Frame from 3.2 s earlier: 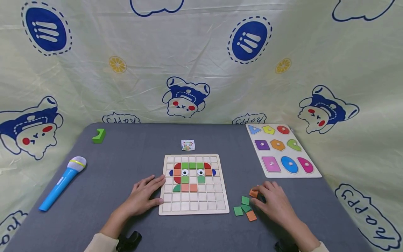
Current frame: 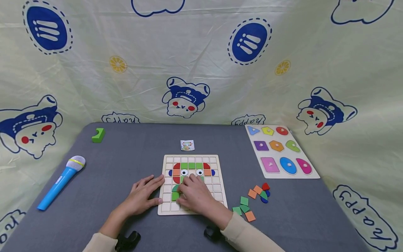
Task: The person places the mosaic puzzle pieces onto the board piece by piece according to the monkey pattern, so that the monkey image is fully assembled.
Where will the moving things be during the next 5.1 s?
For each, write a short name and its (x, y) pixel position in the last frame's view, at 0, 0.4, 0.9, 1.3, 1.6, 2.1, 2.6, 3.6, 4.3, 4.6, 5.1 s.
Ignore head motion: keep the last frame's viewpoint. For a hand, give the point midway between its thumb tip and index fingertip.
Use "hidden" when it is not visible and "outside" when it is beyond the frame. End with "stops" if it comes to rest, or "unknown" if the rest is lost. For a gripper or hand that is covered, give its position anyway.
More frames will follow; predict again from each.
green square tile: (237, 210) (237, 210) (237, 210) (237, 210) (237, 210) (237, 210) (237, 211) (221, 205) (187, 196) stops
right hand: (185, 193) (184, 194) (192, 195) (213, 192) (234, 192) (246, 209) (245, 211) (228, 205) (197, 194) (195, 194) (194, 194)

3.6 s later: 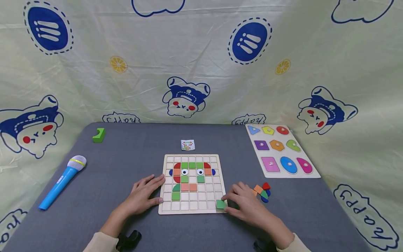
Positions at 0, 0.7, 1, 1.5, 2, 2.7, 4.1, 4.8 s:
green square tile: (221, 204) (187, 196) stops
orange square tile: (253, 193) (253, 193) (253, 193) (253, 193) (253, 193) (252, 192) (255, 197) (229, 196)
right hand: (229, 204) (198, 193) (195, 193) (194, 194) (205, 192) (249, 190) (262, 196) (235, 196)

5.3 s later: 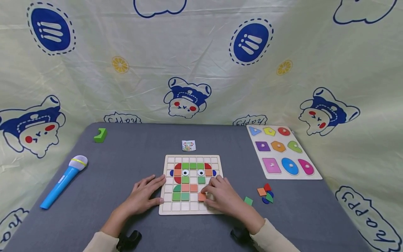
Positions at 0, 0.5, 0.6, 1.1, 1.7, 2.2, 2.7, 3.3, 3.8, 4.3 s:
orange square tile: (202, 197) (194, 197) stops
green quarter-circle tile: (269, 198) (269, 198) (269, 198) (269, 198) (269, 198) (269, 198) (270, 199) (270, 207) stops
right hand: (210, 196) (203, 194) (203, 194) (203, 194) (241, 192) (270, 196) (275, 199) (276, 209) stops

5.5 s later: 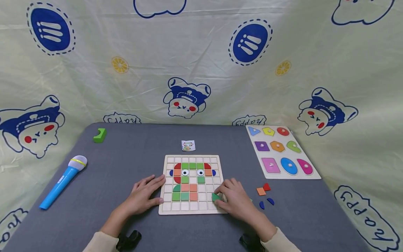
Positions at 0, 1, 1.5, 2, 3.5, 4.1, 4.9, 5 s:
green quarter-circle tile: (216, 197) (202, 196) stops
orange square tile: (261, 191) (261, 191) (261, 191) (261, 191) (261, 191) (261, 192) (229, 196) (222, 198)
right hand: (222, 197) (209, 195) (209, 195) (213, 195) (267, 190) (267, 191) (235, 197) (229, 198)

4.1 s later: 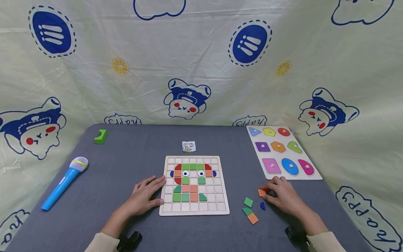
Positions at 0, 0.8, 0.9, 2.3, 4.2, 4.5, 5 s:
orange square tile: (262, 193) (230, 197) (223, 199) (176, 206) stops
right hand: (267, 192) (236, 197) (229, 199) (184, 204) (253, 200) (254, 201) (256, 203)

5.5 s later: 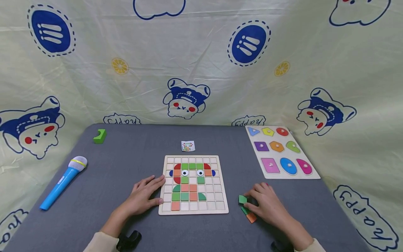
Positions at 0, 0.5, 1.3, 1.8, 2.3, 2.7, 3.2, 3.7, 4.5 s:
green square tile: (242, 200) (216, 201) (188, 205) (184, 206) stops
right hand: (250, 200) (224, 201) (197, 203) (194, 202) (193, 203) (195, 203) (217, 204) (245, 211) (261, 212)

